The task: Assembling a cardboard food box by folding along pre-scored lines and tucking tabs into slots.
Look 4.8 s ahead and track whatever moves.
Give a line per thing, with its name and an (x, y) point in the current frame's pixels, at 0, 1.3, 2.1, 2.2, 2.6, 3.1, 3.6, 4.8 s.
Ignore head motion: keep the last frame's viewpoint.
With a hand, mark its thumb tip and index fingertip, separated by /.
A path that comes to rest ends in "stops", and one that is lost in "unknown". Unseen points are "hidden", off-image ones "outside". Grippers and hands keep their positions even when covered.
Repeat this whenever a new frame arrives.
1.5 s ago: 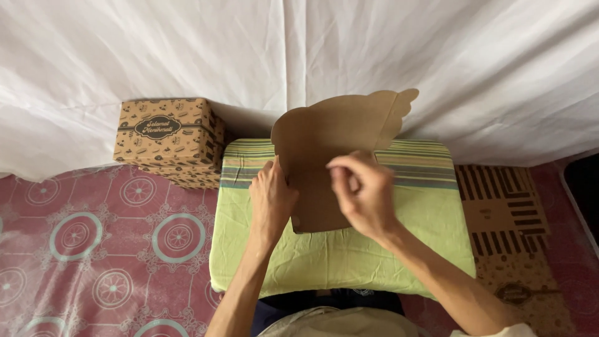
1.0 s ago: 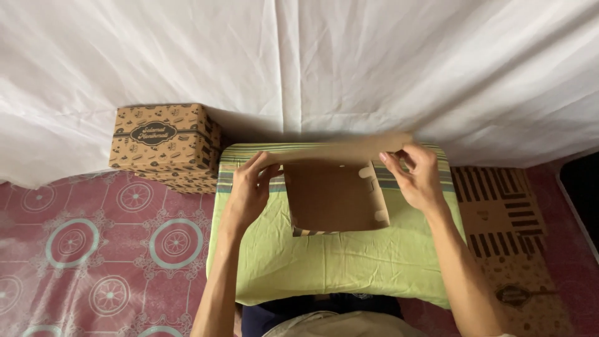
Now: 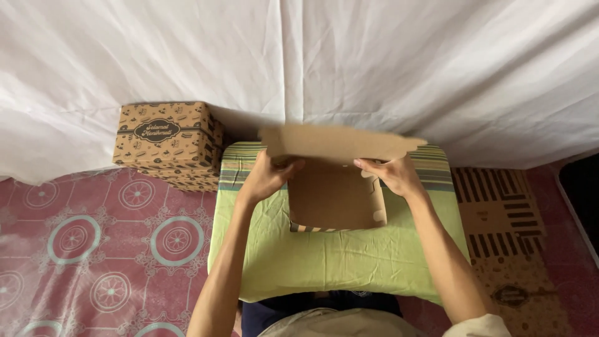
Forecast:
striped cardboard food box with scalloped lid: (335, 178) (323, 173) (336, 151) (340, 150) (348, 142) (347, 143) (335, 145) (336, 134)
left hand: (301, 164)/(303, 161) (295, 169)/(295, 164) (291, 159)/(300, 149) (294, 153)/(297, 143) (295, 181)/(295, 147) (319, 187)/(303, 138) (316, 181)/(287, 135) (313, 160)/(286, 121)
right hand: (357, 167)/(359, 148) (372, 211)/(375, 142) (376, 207)/(380, 165) (379, 201)/(383, 171) (381, 189)/(400, 151) (369, 188)/(387, 147) (375, 178)/(381, 138) (364, 168)/(374, 130)

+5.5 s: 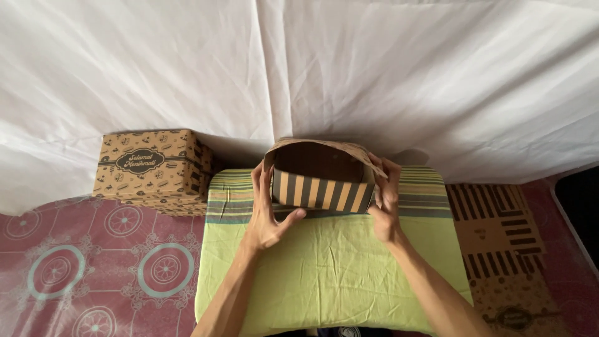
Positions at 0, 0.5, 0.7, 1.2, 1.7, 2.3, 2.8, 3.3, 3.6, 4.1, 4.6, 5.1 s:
striped cardboard food box with scalloped lid: (322, 178) (324, 186) (320, 186) (325, 191) (331, 195) (329, 202) (332, 199) (333, 205) (333, 208) (333, 211) (328, 215) (333, 223)
left hand: (307, 214)/(272, 157) (261, 190)/(249, 157) (265, 184)/(268, 156) (279, 186)/(277, 153) (276, 183)/(290, 203) (263, 185)/(265, 172) (276, 188)/(287, 175) (291, 187)/(284, 184) (291, 191)/(286, 186) (295, 191)/(288, 185) (292, 187)/(290, 185) (296, 195)/(288, 202)
right hand: (362, 206)/(370, 158) (382, 194)/(375, 162) (378, 190)/(366, 164) (377, 178)/(372, 171) (381, 176)/(379, 176) (392, 187)/(378, 186) (375, 193)/(374, 182) (366, 197)/(365, 192) (371, 193)/(366, 186) (374, 183)/(360, 203) (361, 183)/(374, 212) (367, 183)/(365, 190)

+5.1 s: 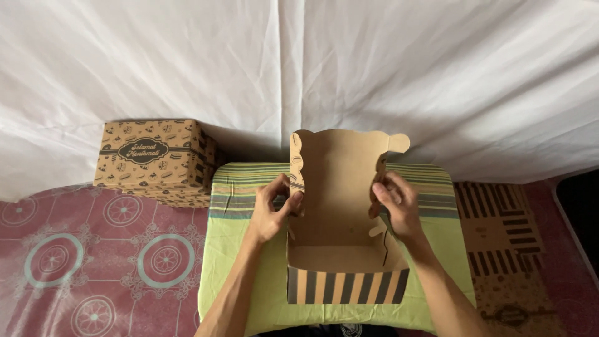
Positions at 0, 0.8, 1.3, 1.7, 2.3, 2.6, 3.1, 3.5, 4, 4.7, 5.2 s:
striped cardboard food box with scalloped lid: (342, 222) (349, 248) (350, 251) (349, 256) (352, 255) (355, 257) (354, 255) (353, 251) (345, 219) (344, 201) (343, 177)
left hand: (304, 193)/(296, 200) (290, 181)/(291, 186) (300, 198)/(292, 160) (297, 201)/(301, 171) (293, 195)/(298, 181) (297, 198)/(302, 191) (301, 198)/(291, 196) (302, 197)/(283, 159) (292, 195)/(296, 167) (298, 187)/(291, 180) (301, 167)/(293, 152)
right hand: (377, 182)/(375, 189) (373, 190)/(367, 181) (366, 190)/(372, 184) (365, 197)/(387, 168) (372, 195)/(385, 171) (371, 197)/(384, 173) (371, 194)/(383, 170) (388, 183)/(396, 167) (411, 196)/(439, 172) (389, 194)/(456, 156) (387, 164)/(402, 148)

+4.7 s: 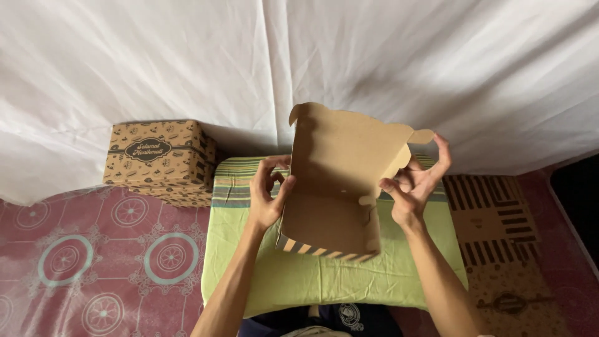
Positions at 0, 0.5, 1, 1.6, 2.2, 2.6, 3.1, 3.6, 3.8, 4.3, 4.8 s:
striped cardboard food box with scalloped lid: (337, 187) (335, 165) (333, 159) (334, 161) (338, 162) (338, 162) (341, 160) (338, 159) (335, 157) (336, 161) (333, 162)
left hand: (293, 175)/(287, 169) (296, 156)/(288, 143) (284, 152)/(286, 133) (285, 149)/(292, 128) (289, 153)/(295, 136) (292, 155)/(294, 143) (295, 154)/(294, 134) (296, 155)/(294, 136) (293, 154)/(293, 138) (284, 148)/(289, 137) (294, 157)/(293, 138)
right hand: (380, 180)/(440, 141) (375, 151)/(390, 136) (379, 152)/(373, 137) (379, 159)/(374, 151) (390, 150)/(380, 157) (393, 151)/(379, 148) (394, 150)/(386, 135) (389, 152)/(381, 138) (383, 148)/(378, 134) (376, 146)/(377, 150) (365, 162)/(372, 151)

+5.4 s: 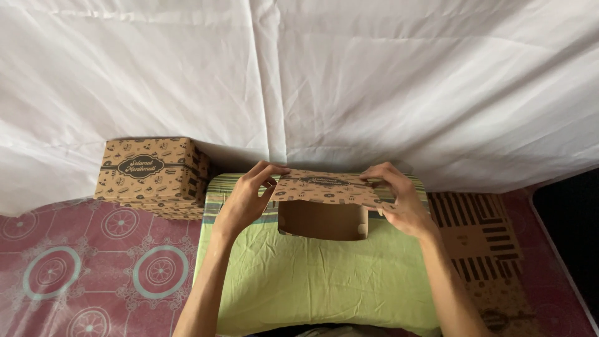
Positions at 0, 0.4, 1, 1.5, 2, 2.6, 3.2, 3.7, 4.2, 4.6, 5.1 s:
striped cardboard food box with scalloped lid: (328, 202) (326, 201) (321, 189) (323, 182) (332, 229) (334, 215) (333, 216) (333, 222) (332, 225) stops
left hand: (274, 187)/(289, 173) (276, 189)/(289, 169) (274, 176)/(282, 152) (269, 166)/(273, 130) (277, 176)/(276, 148) (295, 172)/(290, 159) (292, 181)/(290, 169) (298, 185)/(295, 169) (293, 182)/(296, 176) (297, 186)/(295, 184) (299, 189)/(293, 177)
right hand: (368, 202)/(360, 181) (376, 206)/(380, 175) (382, 172)/(384, 151) (390, 152)/(395, 128) (381, 166)/(379, 143) (356, 178)/(361, 160) (360, 177)/(360, 165) (352, 183)/(355, 168) (353, 182)/(355, 178) (354, 185)/(364, 191) (321, 176)/(321, 175)

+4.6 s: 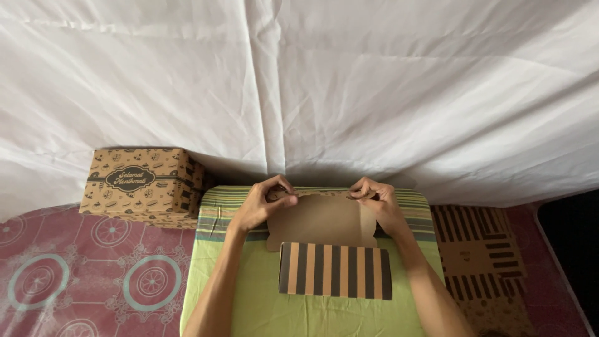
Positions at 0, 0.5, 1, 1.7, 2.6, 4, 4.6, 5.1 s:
striped cardboard food box with scalloped lid: (329, 244) (328, 244) (326, 242) (329, 244) (328, 230) (321, 230) (320, 233) (315, 235)
left hand: (293, 200)/(291, 197) (295, 204)/(289, 190) (290, 203)/(281, 196) (286, 204)/(288, 184) (279, 183)/(274, 178) (284, 182)/(282, 177) (285, 186)/(283, 177) (282, 187)/(281, 180)
right hand: (353, 199)/(365, 206) (319, 189)/(318, 187) (315, 203)/(324, 205) (355, 200)/(354, 193) (364, 178)/(368, 176) (357, 184)/(366, 174) (368, 184)/(371, 177) (360, 188)/(353, 179)

